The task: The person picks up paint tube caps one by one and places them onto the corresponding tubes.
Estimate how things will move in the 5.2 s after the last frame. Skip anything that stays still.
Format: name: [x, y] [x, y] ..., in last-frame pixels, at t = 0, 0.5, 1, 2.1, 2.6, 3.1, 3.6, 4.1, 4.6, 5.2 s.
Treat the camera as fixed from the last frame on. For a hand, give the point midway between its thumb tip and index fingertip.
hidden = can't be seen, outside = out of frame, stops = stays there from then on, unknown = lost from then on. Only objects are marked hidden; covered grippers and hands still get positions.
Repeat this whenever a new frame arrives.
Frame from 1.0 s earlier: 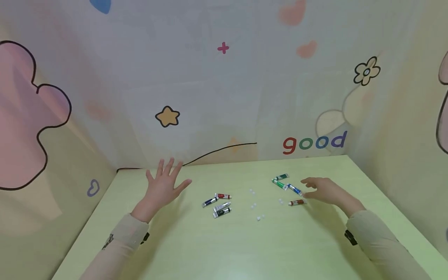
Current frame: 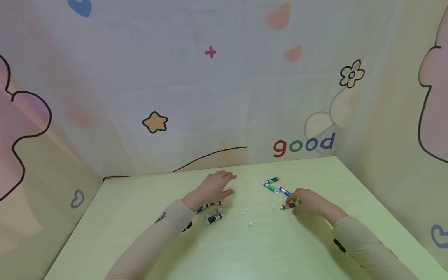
brown paint tube: [289, 206] [289, 208] [288, 209] [293, 174] [288, 162] [278, 160] [267, 169] [266, 175] [267, 178] [264, 186]
small white cap: [245, 197] [245, 198] [246, 199] [246, 164] [241, 152] [242, 154] [250, 166] [251, 173] [252, 176] [254, 183]
left hand: [237, 181] [247, 192] [247, 195] [247, 164] [243, 151] [244, 154] [252, 165] [254, 171] [256, 175] [255, 183]
right hand: [286, 204] [286, 206] [287, 206] [289, 176] [287, 164] [279, 163] [270, 172] [265, 176] [268, 178] [265, 187]

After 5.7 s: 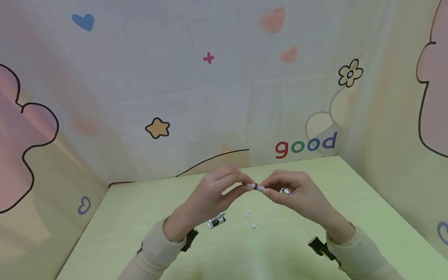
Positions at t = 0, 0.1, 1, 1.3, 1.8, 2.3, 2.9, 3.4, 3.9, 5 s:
small white cap: [251, 185] [250, 184] [247, 186] [246, 188] [246, 189] [246, 190] [245, 193] [242, 190] [243, 190] [248, 185]

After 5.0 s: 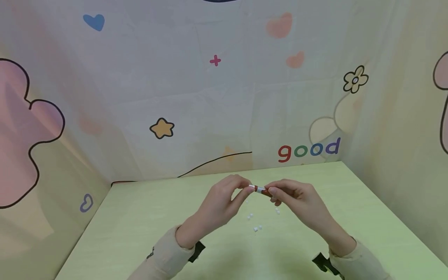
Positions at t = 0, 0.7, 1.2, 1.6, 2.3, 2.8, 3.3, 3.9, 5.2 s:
brown paint tube: [263, 191] [275, 184] [282, 182] [280, 186] [274, 191] [271, 196] [271, 199] [258, 184] [242, 181]
small white cap: [252, 187] [268, 175] [275, 175] [271, 180] [264, 189] [262, 195] [262, 199] [249, 184] [234, 181]
left hand: [254, 187] [268, 172] [274, 172] [271, 176] [264, 186] [261, 192] [262, 196] [249, 182] [234, 179]
right hand: [268, 187] [276, 182] [282, 183] [280, 184] [276, 187] [275, 192] [275, 195] [262, 180] [249, 177]

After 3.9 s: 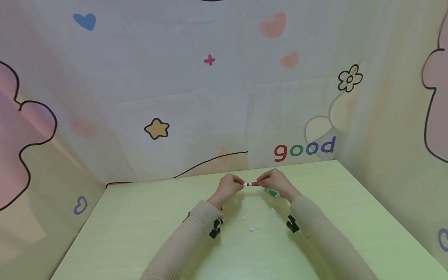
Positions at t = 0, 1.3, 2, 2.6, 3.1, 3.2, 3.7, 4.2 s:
brown paint tube: [253, 184] [238, 181] stops
small white cap: [245, 184] [230, 181] stops
left hand: [245, 182] [230, 179] [228, 179] [217, 176] [215, 190] [216, 192] [215, 196] [220, 195]
right hand: [258, 180] [245, 176] [248, 175] [254, 167] [260, 174] [263, 175] [279, 187] [289, 195]

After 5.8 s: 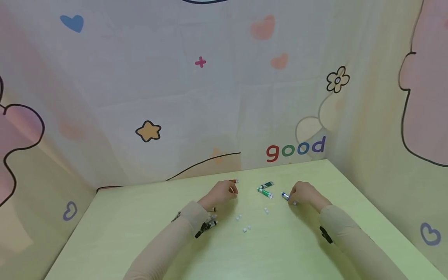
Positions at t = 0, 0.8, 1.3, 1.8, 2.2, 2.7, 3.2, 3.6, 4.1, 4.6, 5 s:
blue paint tube: [287, 197] [280, 164] [267, 158] [255, 167] [243, 178] [234, 186] [234, 185] [232, 183] [232, 185] [230, 186] [233, 190]
small white cap: [237, 194] [219, 160] [213, 158] [213, 166] [217, 174] [220, 184] [221, 183] [221, 180] [221, 182] [220, 186] [222, 188]
left hand: [238, 191] [221, 159] [217, 157] [216, 164] [220, 172] [223, 180] [223, 180] [223, 178] [223, 180] [224, 184] [224, 187]
right hand: [288, 196] [279, 166] [269, 161] [257, 169] [247, 178] [239, 185] [238, 185] [237, 182] [236, 185] [237, 184] [238, 189]

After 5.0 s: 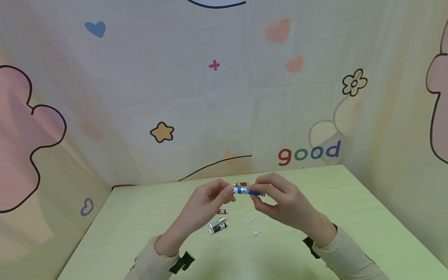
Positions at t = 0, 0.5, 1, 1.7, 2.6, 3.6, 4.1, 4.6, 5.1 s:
blue paint tube: [249, 191] [247, 190] [248, 191] [250, 187] [245, 189] [241, 165] [240, 162] [240, 170] [242, 180]
small white cap: [234, 190] [235, 190] [237, 191] [238, 188] [235, 190] [230, 165] [230, 163] [231, 170] [233, 180]
left hand: [236, 189] [239, 191] [241, 191] [241, 189] [238, 187] [233, 163] [233, 160] [233, 167] [235, 177]
right hand: [251, 191] [250, 190] [252, 187] [254, 187] [249, 185] [250, 162] [247, 159] [249, 167] [251, 178]

